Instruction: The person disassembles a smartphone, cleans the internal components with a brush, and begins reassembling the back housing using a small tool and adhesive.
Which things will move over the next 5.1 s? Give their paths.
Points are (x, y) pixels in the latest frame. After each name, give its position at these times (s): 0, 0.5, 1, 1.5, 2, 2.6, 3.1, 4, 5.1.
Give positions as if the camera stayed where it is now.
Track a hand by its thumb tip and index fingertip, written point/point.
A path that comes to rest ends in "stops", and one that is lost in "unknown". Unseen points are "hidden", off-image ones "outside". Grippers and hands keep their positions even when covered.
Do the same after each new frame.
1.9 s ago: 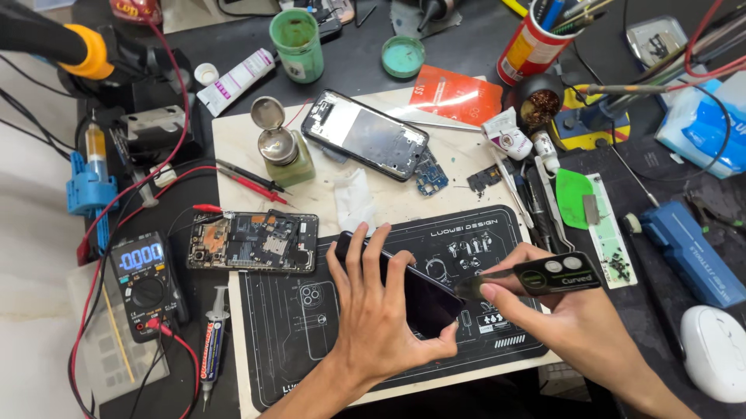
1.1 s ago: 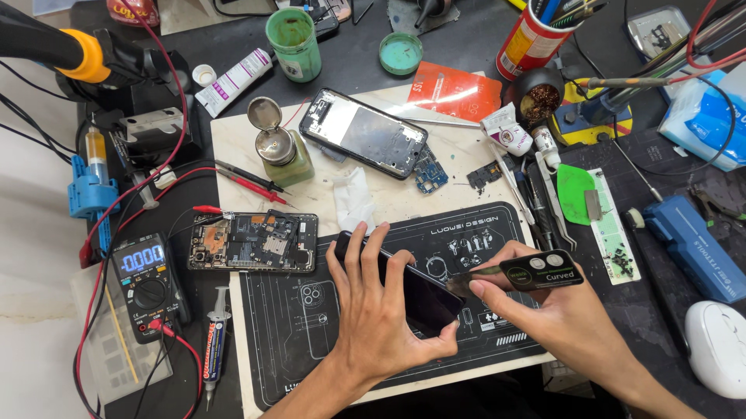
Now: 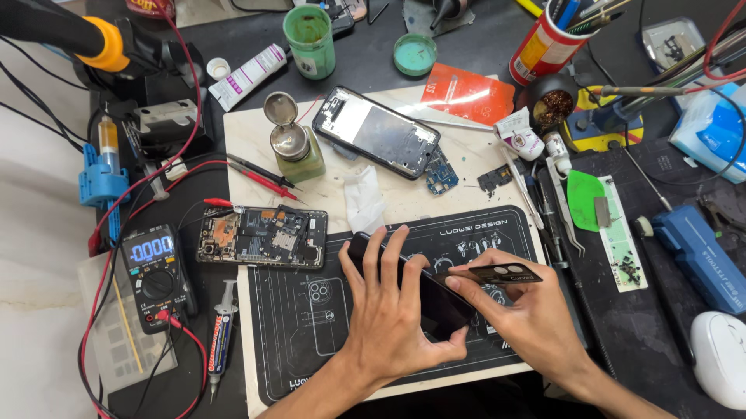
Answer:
thin metal pry card labeled Curved: (490, 275) (495, 269) (504, 266) (498, 277) (500, 265) (503, 276) (499, 278) (312, 121) (512, 255)
left hand: (460, 334)/(417, 262) (463, 337)/(420, 261) (462, 338)/(421, 262) (462, 336)/(421, 260) (461, 339)/(424, 251) (468, 335)/(407, 243) (463, 340)/(407, 247) (466, 344)/(405, 248) (469, 342)/(401, 238)
right hand: (454, 289)/(453, 278) (459, 283)/(456, 275) (464, 279)/(463, 272) (462, 281)/(461, 271) (463, 283)/(471, 270) (461, 285)/(469, 279) (460, 287)/(468, 281) (299, 147)/(308, 136) (470, 273)/(480, 266)

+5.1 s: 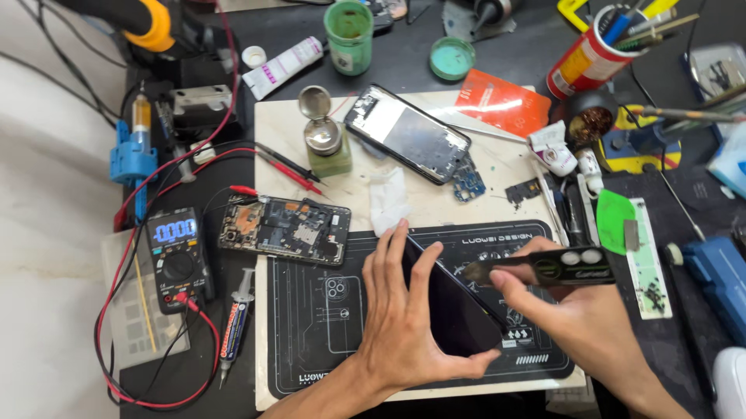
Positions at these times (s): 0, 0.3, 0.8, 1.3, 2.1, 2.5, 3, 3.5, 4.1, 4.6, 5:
thin metal pry card labeled Curved: (544, 269) (534, 274) (531, 277) (524, 267) (512, 262) (506, 259) (501, 255) (542, 242) (511, 250) (508, 251) (505, 258)
left hand: (492, 353)/(432, 241) (493, 349)/(435, 240) (492, 350)/(436, 242) (489, 343)/(432, 239) (498, 351)/(449, 241) (498, 354)/(447, 243) (497, 351)/(444, 245) (496, 354)/(442, 242) (499, 356)/(449, 246) stops
right hand: (498, 283)/(509, 276) (491, 291)/(500, 290) (488, 291)/(498, 293) (488, 280)/(493, 274) (476, 276)/(487, 270) (469, 273)/(482, 267) (464, 267)/(470, 265) (501, 250)/(508, 253) (476, 263)/(484, 255) (474, 261)/(471, 249) (464, 265)/(463, 255)

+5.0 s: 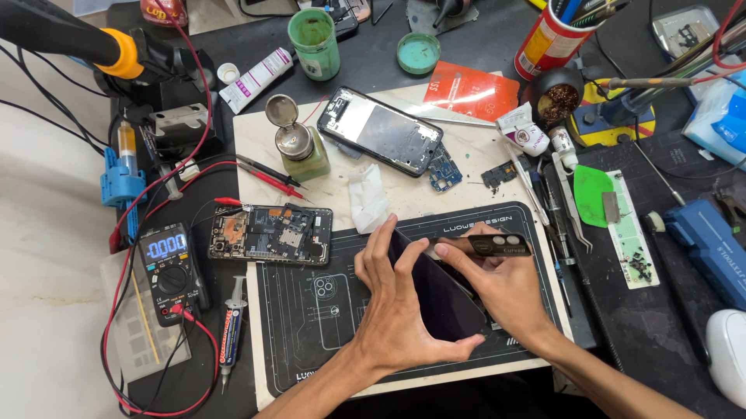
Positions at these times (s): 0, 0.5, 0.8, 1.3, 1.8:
thin metal pry card labeled Curved: (481, 246) (468, 236) (455, 230) (435, 216) (487, 185)
left hand: (476, 341)/(421, 239) (477, 343)/(423, 241) (477, 343)/(424, 244) (475, 341)/(428, 250) (438, 280)/(358, 200)
right hand: (442, 255)/(442, 246) (432, 248)/(439, 250) (425, 242)/(427, 239) (416, 237)/(412, 227) (450, 220)/(444, 214)

